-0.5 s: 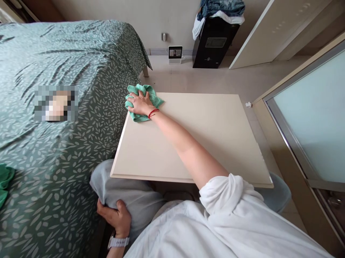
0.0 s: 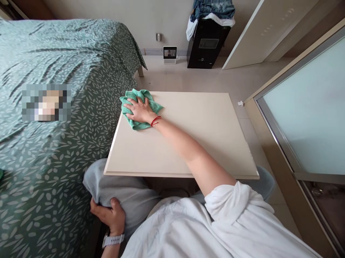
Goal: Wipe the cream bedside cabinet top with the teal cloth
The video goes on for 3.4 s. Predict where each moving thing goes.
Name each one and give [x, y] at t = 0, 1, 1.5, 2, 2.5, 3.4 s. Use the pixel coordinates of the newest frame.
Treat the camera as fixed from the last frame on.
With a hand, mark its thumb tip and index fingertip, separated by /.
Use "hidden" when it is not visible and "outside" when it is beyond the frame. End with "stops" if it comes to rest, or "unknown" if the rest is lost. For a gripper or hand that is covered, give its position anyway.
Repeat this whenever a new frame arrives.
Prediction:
teal cleaning cloth: [140, 109] [225, 112] [232, 150] [222, 113] [171, 104] [141, 117]
right hand: [127, 115]/[124, 106] [212, 109]/[213, 101] [215, 143]/[215, 131] [209, 107]/[211, 101] [153, 104]/[158, 95] [129, 123]/[123, 112]

